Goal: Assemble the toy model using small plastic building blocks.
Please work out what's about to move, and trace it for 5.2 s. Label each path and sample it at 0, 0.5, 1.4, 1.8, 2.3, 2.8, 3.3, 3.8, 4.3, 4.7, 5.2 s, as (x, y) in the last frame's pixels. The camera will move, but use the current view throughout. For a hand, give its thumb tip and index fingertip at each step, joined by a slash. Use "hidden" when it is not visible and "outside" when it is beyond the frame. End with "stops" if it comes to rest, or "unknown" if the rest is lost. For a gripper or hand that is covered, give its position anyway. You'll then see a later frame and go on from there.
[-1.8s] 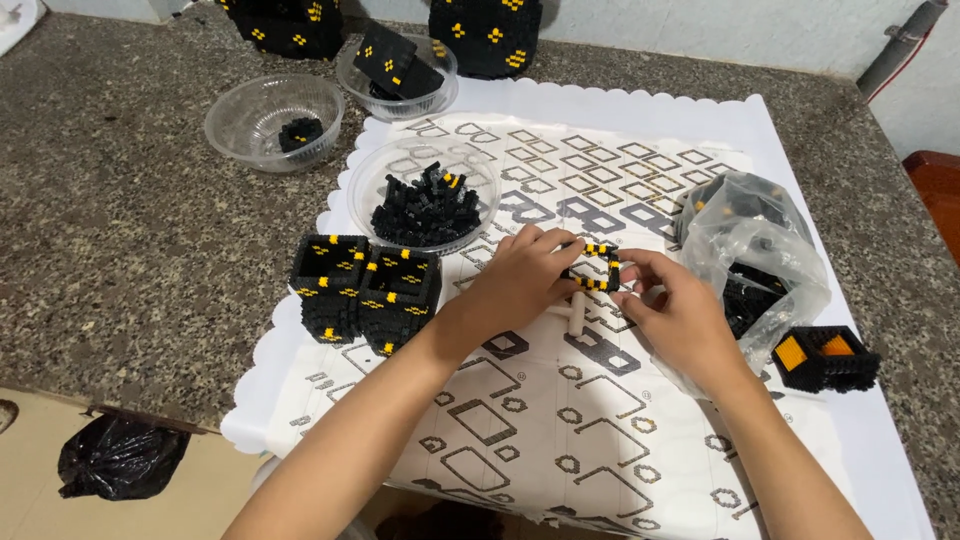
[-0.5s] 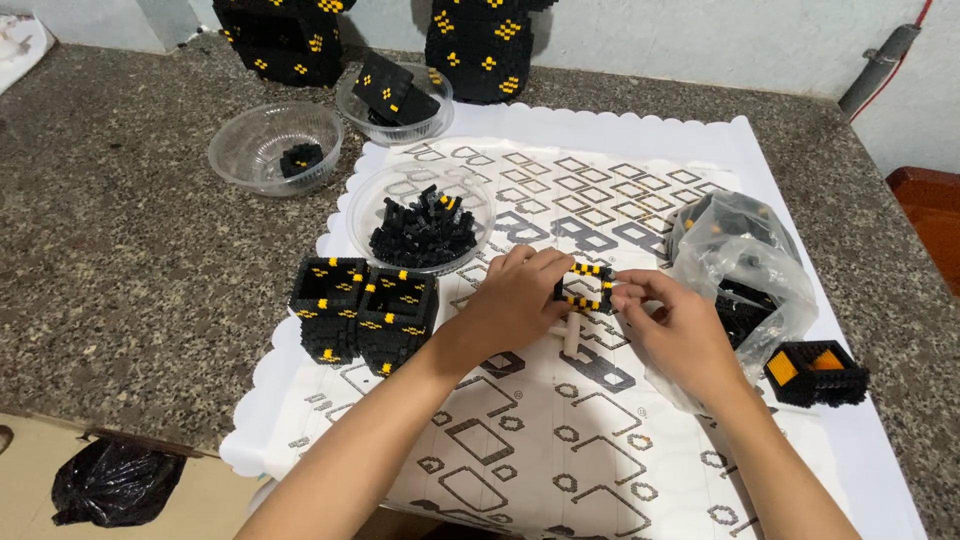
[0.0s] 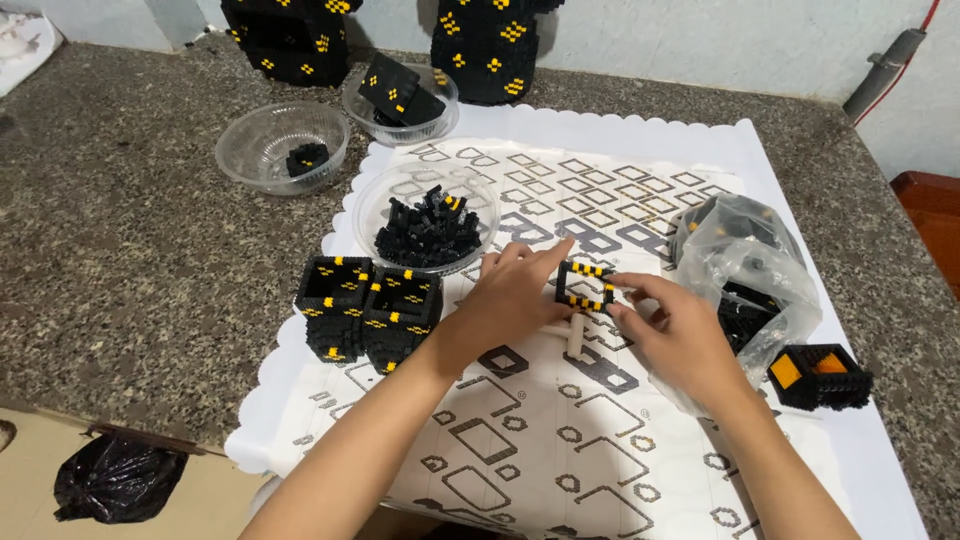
clear plastic bag of black blocks: (749, 299) (749, 299) (714, 308) (708, 309) (710, 308) (718, 309) (715, 311) stops
left hand: (567, 311)/(570, 245) (562, 314)/(557, 270) (570, 307)/(555, 269) (566, 306)/(556, 266) (567, 306)/(555, 269) (566, 306)/(557, 264) (567, 305)/(559, 269) (569, 293)/(569, 268) stops
right hand: (614, 314)/(608, 284) (611, 313)/(610, 288) (746, 295)/(729, 213) (707, 315)/(730, 212) (708, 312)/(727, 226) (708, 317)/(728, 228) (713, 288)/(745, 222) (719, 296)/(733, 238) (729, 293)/(738, 241) (717, 301)/(719, 275) (721, 311)/(710, 282)

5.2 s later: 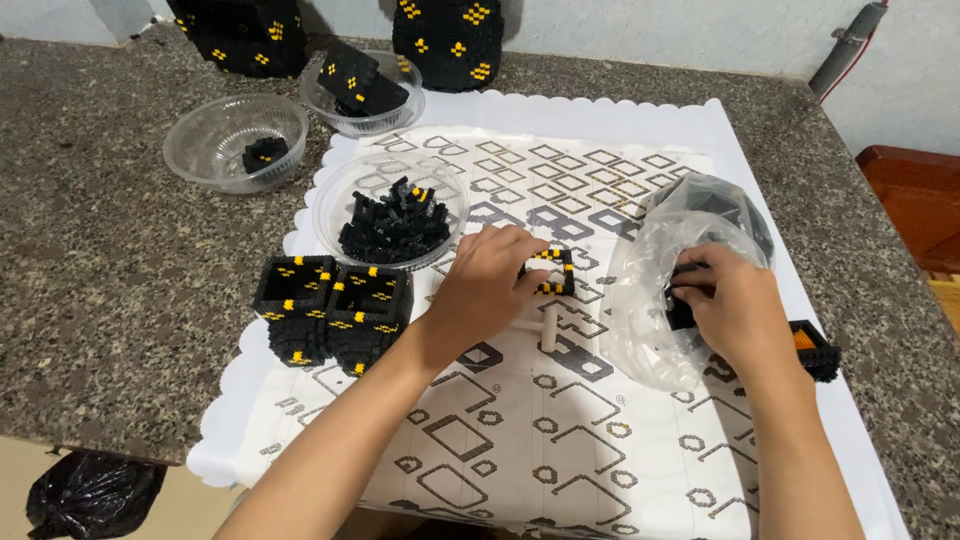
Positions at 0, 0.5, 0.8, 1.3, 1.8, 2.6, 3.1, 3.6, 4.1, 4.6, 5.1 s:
black and yellow square block frame: (547, 272) (553, 270) (543, 216) stops
clear plastic bag of black blocks: (677, 294) (674, 296) (677, 294) (704, 287) (706, 266) stops
thin black block strip: hidden (685, 266) (690, 258) (661, 258) (629, 258) (590, 285) (574, 280) stops
left hand: (540, 276)/(542, 256) (539, 296)/(551, 291) (531, 284)/(537, 262) (549, 287)/(551, 281) (565, 285)/(572, 254) (553, 306)/(563, 301) (558, 272)/(566, 267) (557, 275)/(566, 276) (555, 274)/(565, 275) (553, 268)/(562, 267) (557, 284)/(572, 272)
right hand: (692, 292)/(680, 263) (691, 280)/(683, 260) (694, 264)/(695, 247) (767, 223)/(771, 217) (645, 268)/(649, 237) (600, 287)/(582, 254) (590, 285)/(579, 258) (587, 281)/(589, 257) stops

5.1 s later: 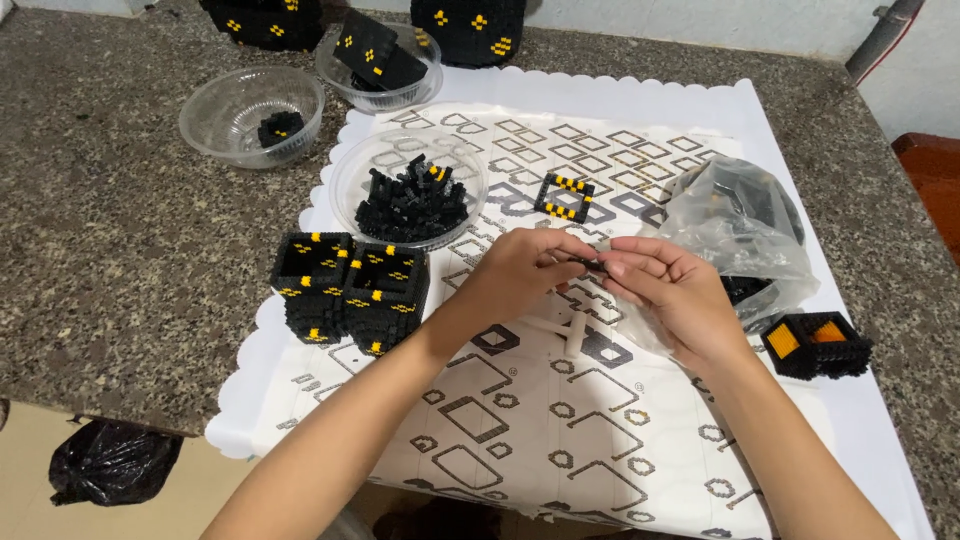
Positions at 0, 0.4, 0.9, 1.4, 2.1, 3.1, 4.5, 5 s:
small white mallet: (570, 332) (570, 332) (570, 332) (570, 332) (570, 332) (570, 332) (595, 256) (590, 240)
thin black block strip: (591, 266) (592, 267) (590, 267) (591, 270) (590, 270) (590, 272) (577, 279) (577, 271)
left hand: (577, 269)/(593, 257) (576, 274)/(593, 259) (577, 274)/(592, 259) (577, 276)/(590, 261) (576, 277)/(586, 262) (573, 277)/(585, 263) (570, 267)/(569, 269) (580, 242)/(564, 259)
right hand: (612, 269)/(613, 243) (608, 272)/(612, 243) (608, 273)/(613, 243) (607, 274)/(613, 240) (607, 271)/(613, 240) (600, 275)/(607, 244) (595, 285)/(586, 249) (597, 280)/(588, 248)

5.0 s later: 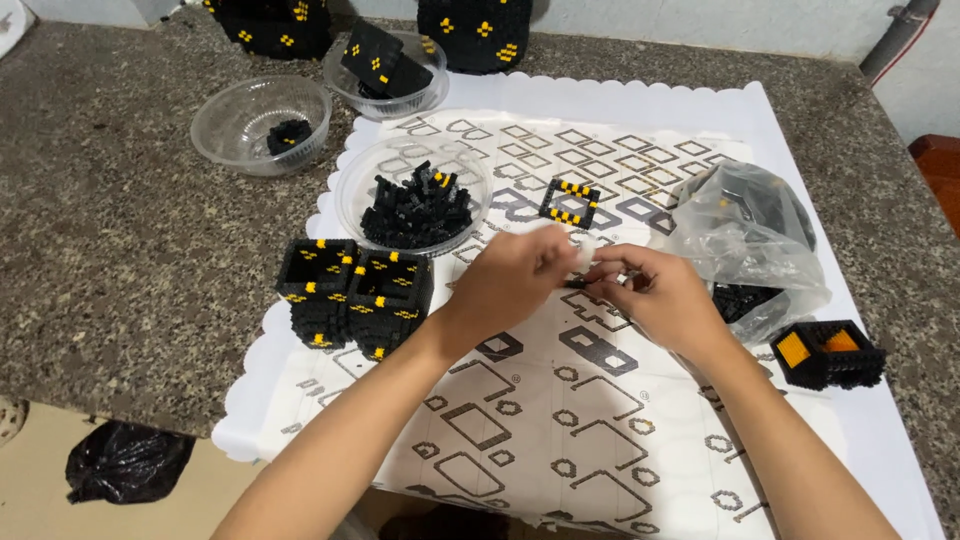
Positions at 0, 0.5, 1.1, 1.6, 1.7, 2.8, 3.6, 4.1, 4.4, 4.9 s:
small white mallet: (579, 258) (585, 251) (566, 258) hidden hidden (603, 273) (595, 258) (591, 272) (596, 270) (586, 270)
left hand: (576, 255)/(559, 273) (580, 252)/(569, 265) (552, 258)/(547, 248) (585, 290)/(589, 275) (585, 302)/(589, 278) (588, 280)/(591, 272) (582, 268)/(597, 260) (568, 272)/(586, 271) (583, 278)/(588, 267) (577, 281)/(581, 265)
right hand: (595, 292)/(585, 260) (597, 293)/(586, 263) (606, 292)/(584, 259) (615, 289)/(593, 244) (610, 292)/(591, 246) (590, 318)/(591, 247) (579, 318)/(589, 252) stops

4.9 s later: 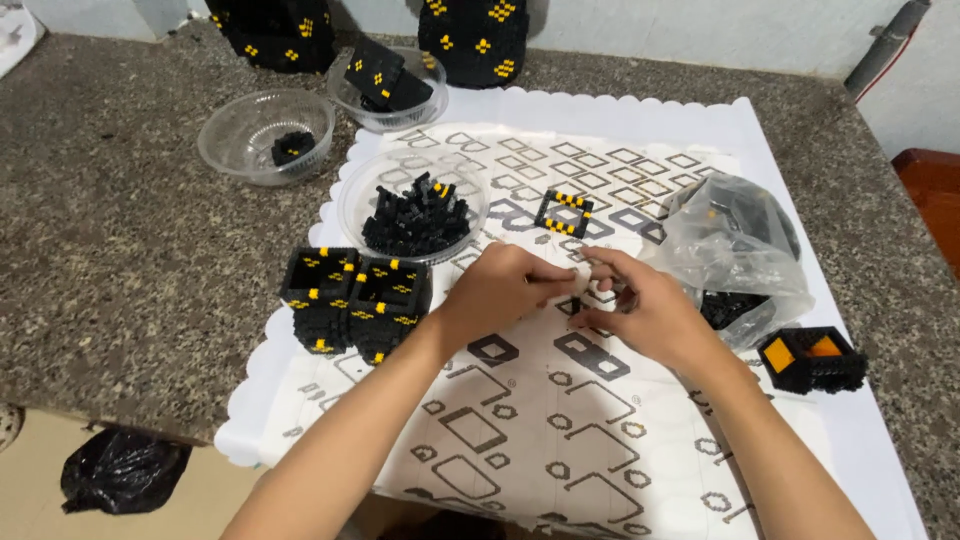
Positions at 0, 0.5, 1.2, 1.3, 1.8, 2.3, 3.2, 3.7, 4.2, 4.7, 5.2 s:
small white mallet: (579, 280) (589, 273) (577, 256) (576, 254) (582, 266) (571, 259) hidden hidden hidden hidden hidden
clear plastic bag of black blocks: (730, 270) (730, 270) (730, 270) (730, 270) (730, 270) (730, 270) (730, 270) (711, 280) (683, 285) stops
thin black block strip: (574, 305) (573, 305) (572, 300) (571, 299) (573, 298) (575, 297) (568, 295) (554, 274) (558, 278) stops
left hand: (570, 291)/(574, 276) (583, 288)/(585, 274) (571, 258)/(575, 241) (567, 255)/(572, 237) (572, 273)/(578, 263) (565, 257)/(566, 250) (575, 287)/(577, 264) (555, 264)/(556, 244) (560, 272)/(569, 261) stops
right hand: (574, 323)/(583, 256) (577, 326)/(579, 258) (565, 323)/(563, 263) (568, 323)/(576, 255) (572, 322)/(583, 263) (576, 322)/(583, 258) (586, 319)/(581, 247) (638, 256)/(628, 272) (695, 236)/(691, 280) (721, 286)/(685, 246) (692, 292)/(680, 244)

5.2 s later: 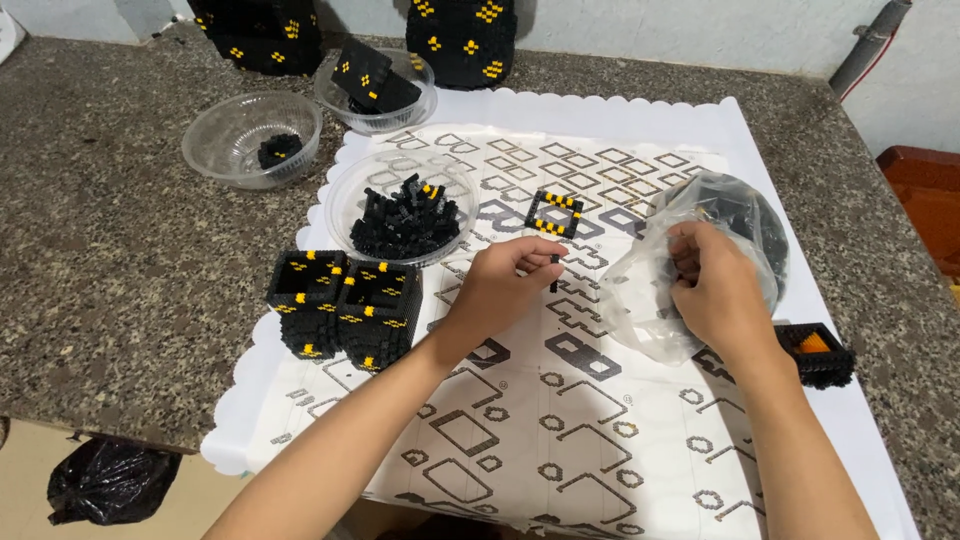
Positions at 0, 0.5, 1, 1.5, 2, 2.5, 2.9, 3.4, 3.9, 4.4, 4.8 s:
clear plastic bag of black blocks: (677, 278) (679, 280) (673, 279) (675, 278) (680, 279) (706, 269) stops
thin black block strip: (554, 274) (555, 275) (557, 277) (559, 276) (564, 285) (566, 300) (569, 297) (568, 311) hidden hidden hidden
small black block: hidden hidden hidden hidden (658, 267) (631, 271) (592, 282) (581, 277) stops
left hand: (556, 266)/(561, 249) (557, 267)/(563, 251) (561, 271)/(568, 260) (562, 269)/(570, 259) (570, 279)/(578, 267) (569, 297)/(577, 274) (573, 311)/(578, 278) (577, 291)/(579, 271) (569, 273)/(567, 254) stops
right hand: (686, 285)/(674, 237) (694, 276)/(680, 228) (686, 241)/(679, 217) (685, 241)/(677, 224) (662, 247)/(657, 231) (637, 267)/(638, 235) (599, 278)/(607, 249) (584, 278)/(594, 251) (578, 299)/(580, 263) (579, 297)/(582, 266) (580, 299)/(584, 270)

